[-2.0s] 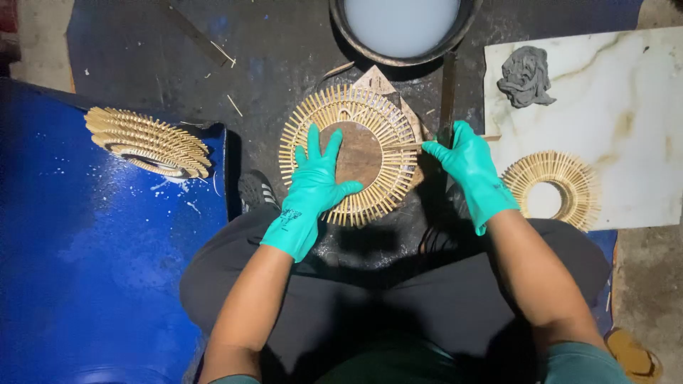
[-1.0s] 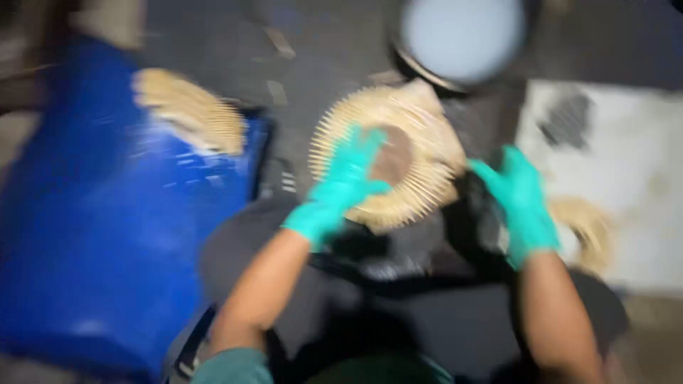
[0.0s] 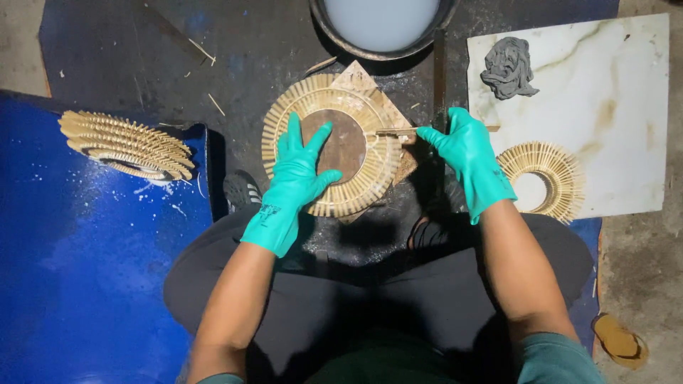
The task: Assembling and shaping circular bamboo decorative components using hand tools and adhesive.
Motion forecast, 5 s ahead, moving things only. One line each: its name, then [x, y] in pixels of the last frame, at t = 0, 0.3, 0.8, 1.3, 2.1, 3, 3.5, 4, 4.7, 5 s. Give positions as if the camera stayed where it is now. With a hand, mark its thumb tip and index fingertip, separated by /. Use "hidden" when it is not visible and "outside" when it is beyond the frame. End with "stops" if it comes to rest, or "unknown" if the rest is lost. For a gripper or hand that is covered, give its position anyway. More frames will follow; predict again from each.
thin light wooden stick tool: [435, 130] [425, 133] [425, 134] [431, 131] [433, 131] [434, 136] [435, 135] [446, 134] [421, 203] [418, 200]
long dark flat metal blade: [440, 111] [425, 117] [425, 120] [430, 114] [432, 115] [435, 119] [433, 116] [444, 150] [470, 230] [464, 225]
right hand: [421, 132]/[442, 125] [409, 135]/[434, 117] [410, 138]/[435, 120] [414, 135]/[440, 118] [417, 135]/[445, 116] [419, 140]/[444, 133] [418, 139]/[447, 117] [432, 139]/[457, 124] [422, 210]/[423, 194] [412, 208]/[411, 191]

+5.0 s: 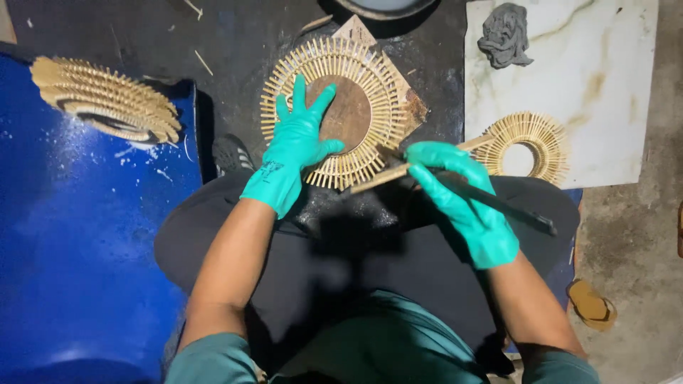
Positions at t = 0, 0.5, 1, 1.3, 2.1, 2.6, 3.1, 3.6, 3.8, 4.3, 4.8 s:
thin light wooden stick tool: [422, 164] [421, 167] [430, 161] [428, 157] [431, 112] [445, 98] [441, 94] [437, 98] [433, 102] [437, 100] [429, 109]
long dark flat metal blade: [467, 189] [467, 193] [481, 188] [471, 185] [445, 96] [463, 78] [452, 77] [448, 82] [441, 87] [449, 84] [432, 96]
left hand: [340, 151]/[333, 88] [329, 151]/[334, 96] [333, 153]/[324, 92] [332, 153]/[328, 92] [337, 150]/[321, 87] [327, 144]/[328, 98] [345, 150]/[334, 88] [345, 153]/[337, 93] [344, 155]/[336, 96] [325, 152]/[339, 113] [343, 157]/[330, 97]
right hand: [416, 172]/[415, 156] [415, 174]/[412, 159] [422, 171]/[422, 153] [423, 169]/[420, 149] [417, 106]/[431, 95] [434, 89]/[442, 83] [425, 88]/[439, 84] [423, 93]/[434, 86] [418, 97]/[436, 95] [424, 95]/[445, 97] [410, 104]/[438, 105]

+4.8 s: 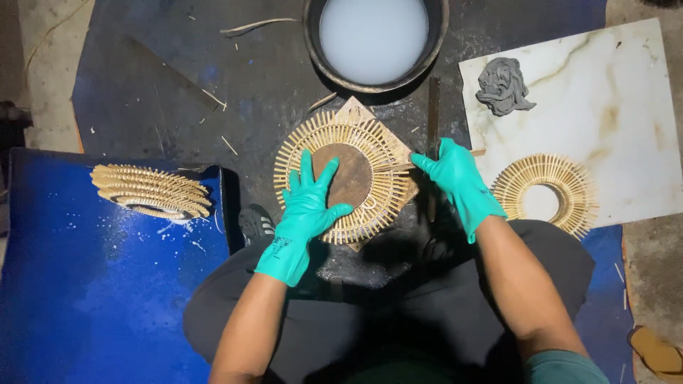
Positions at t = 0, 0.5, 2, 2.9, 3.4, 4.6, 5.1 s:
round bamboo spoke frame with brown wooden center: [341, 176] [342, 174] [337, 181] [340, 187] [343, 193] [352, 189] [344, 188]
thin light wooden stick tool: [431, 161] [431, 156] [417, 225] [408, 245] [448, 233] [436, 159] [433, 168]
long dark flat metal blade: [432, 149] [434, 144] [472, 225] [453, 258] [484, 242] [438, 157] [439, 165]
left hand: [352, 214]/[336, 161] [353, 214]/[338, 159] [347, 216]/[341, 166] [346, 221]/[320, 179] [329, 226]/[316, 186] [338, 212]/[315, 174] [341, 213]/[320, 171]
right hand: [412, 159]/[440, 157] [417, 154]/[441, 151] [418, 223]/[418, 213] [414, 250]/[415, 236] [437, 236]/[439, 224] [420, 161]/[437, 152] [421, 163]/[439, 140]

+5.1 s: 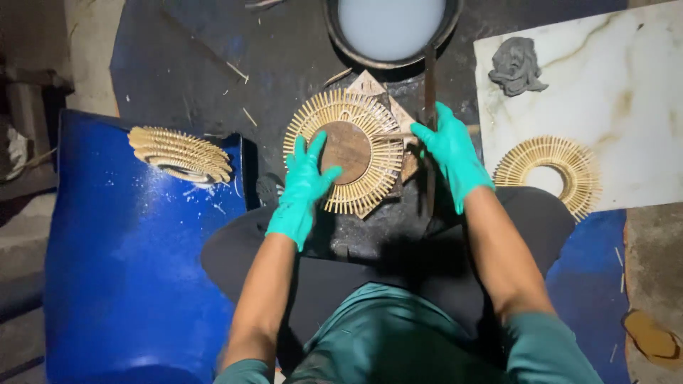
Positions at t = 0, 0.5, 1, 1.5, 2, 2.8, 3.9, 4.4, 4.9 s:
thin light wooden stick tool: [426, 133] [414, 191] [405, 204] [403, 208] [400, 206] [430, 132] [422, 194] [412, 207] [407, 214]
long dark flat metal blade: [431, 130] [436, 198] [429, 216] [422, 219] [421, 219] [436, 123] [439, 196] [431, 213] [423, 224]
left hand: [338, 175]/[321, 135] [346, 181]/[322, 134] [349, 177]/[318, 133] [352, 171]/[312, 133] [347, 176]/[315, 134] [346, 182]/[323, 131] [349, 183]/[327, 132] [352, 174]/[316, 130] [350, 175]/[313, 136]
right hand: [414, 127]/[433, 106] [415, 169]/[406, 169] [416, 177]/[405, 175] [409, 183]/[399, 181] [407, 185]/[399, 177] [417, 128]/[446, 87] [421, 167]/[409, 171] [420, 183]/[410, 177] [409, 193]/[397, 193]

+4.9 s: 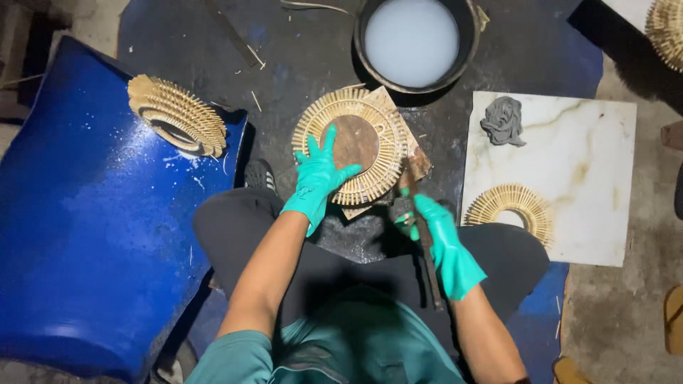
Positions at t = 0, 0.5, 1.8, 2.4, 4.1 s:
round bamboo spoke frame with brown wooden center: [350, 145] [346, 139] [356, 141] [354, 142] [369, 136]
thin light wooden stick tool: [409, 220] [449, 138] [435, 144] [414, 198] [435, 150]
long dark flat metal blade: [423, 231] [461, 133] [442, 135] [431, 211] [455, 119]
left hand: [359, 172]/[330, 127] [363, 166]/[327, 128] [361, 174]/[348, 126] [362, 173]/[348, 124] [322, 145]/[312, 153]
right hand: [415, 199]/[402, 198] [442, 140]/[487, 103] [422, 145]/[460, 107] [423, 184]/[415, 177] [429, 126]/[429, 138]

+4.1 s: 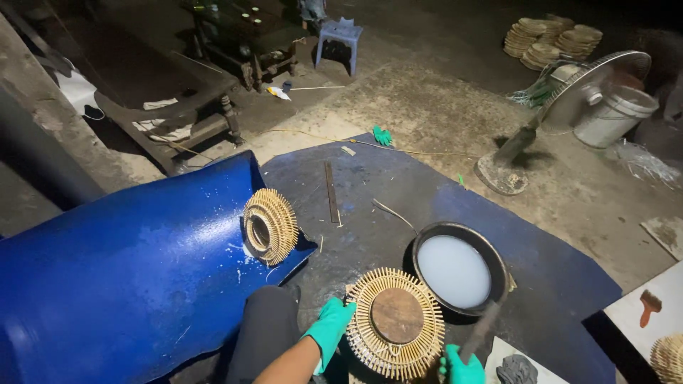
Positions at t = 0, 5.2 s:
round bamboo spoke frame with brown wooden center: [395, 321] [389, 305]
thin light wooden stick tool: [443, 369] [406, 363]
left hand: [355, 305]/[342, 308] [393, 332]/[408, 293]

